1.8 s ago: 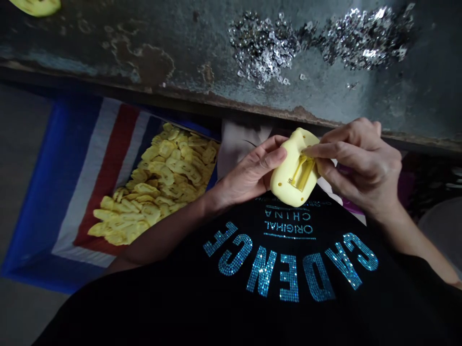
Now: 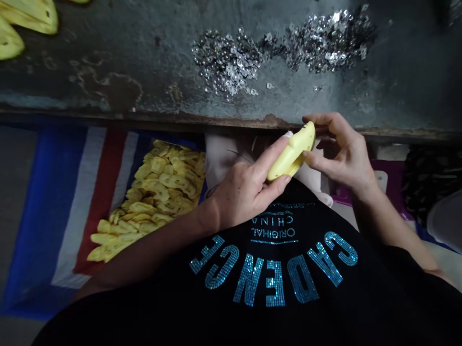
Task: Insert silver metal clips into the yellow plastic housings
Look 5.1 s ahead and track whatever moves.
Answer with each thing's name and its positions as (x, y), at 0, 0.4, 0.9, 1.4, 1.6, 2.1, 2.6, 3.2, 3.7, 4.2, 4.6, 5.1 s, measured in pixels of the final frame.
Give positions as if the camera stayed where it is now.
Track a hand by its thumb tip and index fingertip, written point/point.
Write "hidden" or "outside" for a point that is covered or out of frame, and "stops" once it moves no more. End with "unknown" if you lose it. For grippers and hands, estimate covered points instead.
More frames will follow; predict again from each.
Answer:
yellow plastic housing: (292, 152) (305, 175) (308, 177) (306, 169) (279, 155) (233, 150) (231, 149) (248, 149) (257, 152) (259, 158) (257, 154) (265, 145)
silver metal clip: hidden hidden hidden hidden hidden hidden hidden (288, 112) (277, 144) (274, 146) (267, 145) hidden
left hand: (289, 182)/(290, 137) (310, 224)/(316, 150) (308, 229)/(313, 155) (297, 221)/(308, 164) (270, 212)/(274, 141) (222, 166)/(233, 125) (215, 161)/(222, 120) (235, 163)/(244, 119) (259, 164)/(262, 116) (260, 166)/(264, 119) (255, 160)/(261, 118) (275, 174)/(264, 112)
right hand: (297, 158)/(300, 122) (295, 176)/(316, 126) (303, 178)/(326, 132) (310, 169)/(326, 124) (285, 156)/(286, 112) (258, 114)/(253, 95) (274, 72)/(274, 74) (291, 111)/(289, 114) (282, 151)/(276, 149) (282, 154)/(276, 161) (279, 156)/(264, 159) (278, 149)/(275, 112)

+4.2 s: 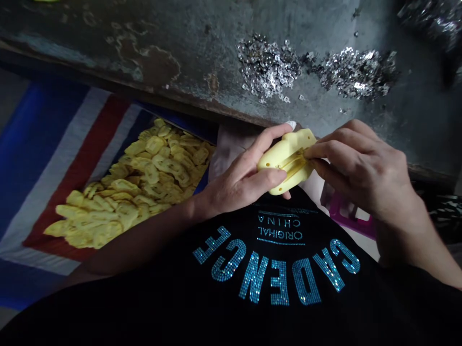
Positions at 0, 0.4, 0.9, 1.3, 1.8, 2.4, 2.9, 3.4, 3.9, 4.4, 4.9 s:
yellow plastic housing: (287, 161) (285, 158) (294, 151) (328, 164) (357, 179) (169, 152) hidden hidden hidden hidden hidden
yellow plastic housing: outside outside outside outside outside outside outside (292, 135) (296, 142) (298, 151) (298, 153)
silver metal clip: hidden hidden hidden hidden hidden hidden hidden hidden (333, 118) (331, 143) (330, 143)
left hand: (291, 169)/(297, 127) (287, 162)/(293, 125) (303, 180)/(300, 121) (328, 208)/(338, 134) (340, 229)/(367, 178) (168, 173)/(159, 170) (205, 126)/(198, 100) (279, 138)/(270, 126) (288, 135)/(268, 135) (293, 152)/(274, 148) (298, 155)/(280, 148)
right hand: (310, 162)/(302, 167) (308, 163)/(292, 163) (305, 157)/(307, 123) (320, 164)/(337, 130) (343, 188)/(382, 142) (262, 4)/outside (238, 15)/outside (335, 136)/(331, 132) (335, 123)/(332, 123) (330, 148)/(330, 148) (326, 152)/(325, 152)

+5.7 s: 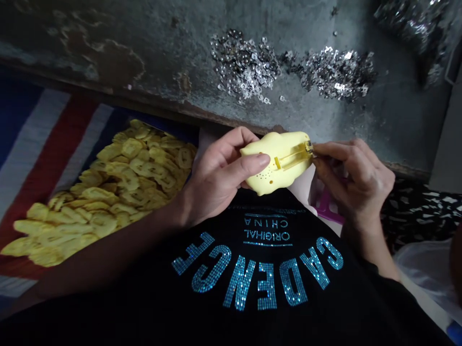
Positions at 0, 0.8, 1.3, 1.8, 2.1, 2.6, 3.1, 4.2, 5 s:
yellow plastic housing: (277, 162) (284, 164) (312, 191) (320, 201) (318, 203) (288, 141) (273, 152) (260, 149) (270, 171)
silver metal clip: hidden hidden hidden hidden hidden hidden hidden (307, 126) (289, 169)
left hand: (275, 157)/(259, 155) (287, 177)/(267, 166) (289, 248)/(318, 163) (292, 250)/(333, 174) (294, 251)/(338, 179) (289, 133)/(279, 137) (267, 167)/(255, 156) (258, 140)/(244, 146) (277, 162)/(264, 165)
right hand: (316, 159)/(309, 150) (307, 160)/(308, 136) (317, 171)/(331, 152) (328, 180)/(339, 158) (326, 183)/(340, 160) (308, 173)/(315, 150) (294, 158)/(293, 147) (311, 127)/(310, 124) (292, 172)/(288, 173)

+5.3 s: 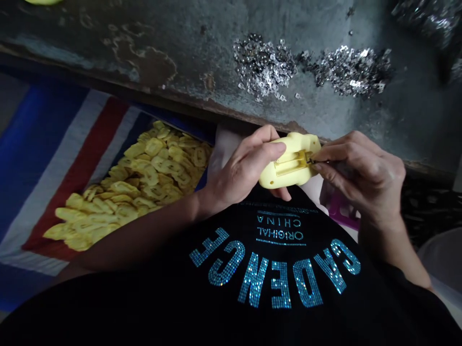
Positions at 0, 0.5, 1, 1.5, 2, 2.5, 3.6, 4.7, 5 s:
yellow plastic housing: (289, 161) (291, 161) (289, 158) (302, 153) (335, 173) (309, 151) (283, 149) (288, 155) (286, 155)
silver metal clip: (309, 159) (307, 156) (300, 152) hidden hidden hidden (299, 144) stops
left hand: (289, 145)/(279, 157) (295, 147)/(282, 157) (292, 141)/(278, 154) (316, 168)/(293, 163) (326, 229)/(340, 158) (295, 202)/(309, 143) (280, 184)/(285, 116) (282, 193)/(284, 128) (286, 188)/(289, 127)
right hand: (312, 166)/(305, 164) (310, 170)/(297, 167) (318, 169)/(305, 162) (301, 161)/(310, 126) (336, 177)/(350, 136) (308, 154)/(321, 117) (302, 143)/(306, 150) (308, 146)/(311, 154) (304, 147)/(309, 153)

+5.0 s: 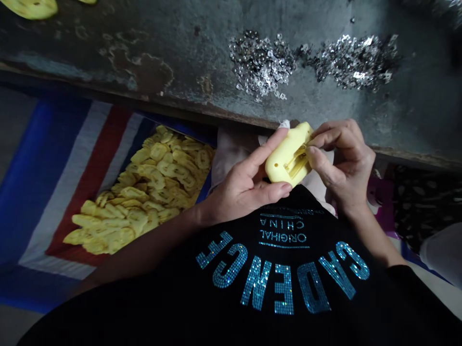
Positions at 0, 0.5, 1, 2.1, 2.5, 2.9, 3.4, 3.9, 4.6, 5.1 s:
yellow plastic housing: (289, 157) (289, 156) (293, 159) (339, 179) (318, 168) (171, 162) hidden hidden hidden hidden
yellow plastic housing: outside outside outside outside outside outside outside (281, 152) (286, 156) (285, 154)
left hand: (290, 191)/(291, 127) (289, 183)/(292, 123) (294, 193)/(296, 127) (325, 228)/(352, 167) (305, 218)/(326, 160) (182, 180)/(166, 165) (169, 105)/(156, 72) (276, 138)/(264, 135) (283, 142)/(274, 137) (282, 142)/(275, 136)
right hand: (308, 147)/(313, 153) (312, 156)/(300, 147) (318, 163)/(304, 154) (344, 181)/(369, 140) (323, 162)/(350, 116) (250, 4)/outside outside/(260, 4) (353, 107)/(358, 88) (337, 116)/(334, 111) (351, 132)/(341, 129)

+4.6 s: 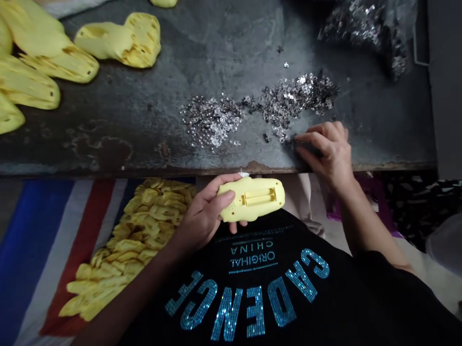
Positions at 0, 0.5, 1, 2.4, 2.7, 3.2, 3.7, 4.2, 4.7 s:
yellow plastic housing: (250, 199) (248, 198) (247, 196) (242, 208) (243, 204) (242, 206) (243, 211) (266, 208) (288, 242)
silver metal clip: hidden (305, 152) (293, 156) (273, 188) (268, 189) (273, 187) (276, 189) hidden hidden
left hand: (242, 190)/(240, 179) (240, 190)/(240, 179) (238, 189)/(238, 174) (242, 214)/(237, 186) (236, 208)/(235, 183) (235, 211)/(234, 185) (241, 218)/(235, 187) (267, 253)/(261, 204) (283, 309)/(299, 210)
right hand: (296, 145)/(293, 141) (312, 158)/(303, 155) (296, 158)/(293, 157) (279, 194)/(268, 196) (286, 195)/(269, 192) (289, 196)/(266, 194) (287, 192)/(271, 194) (276, 194)/(275, 182) (295, 212)/(292, 192)

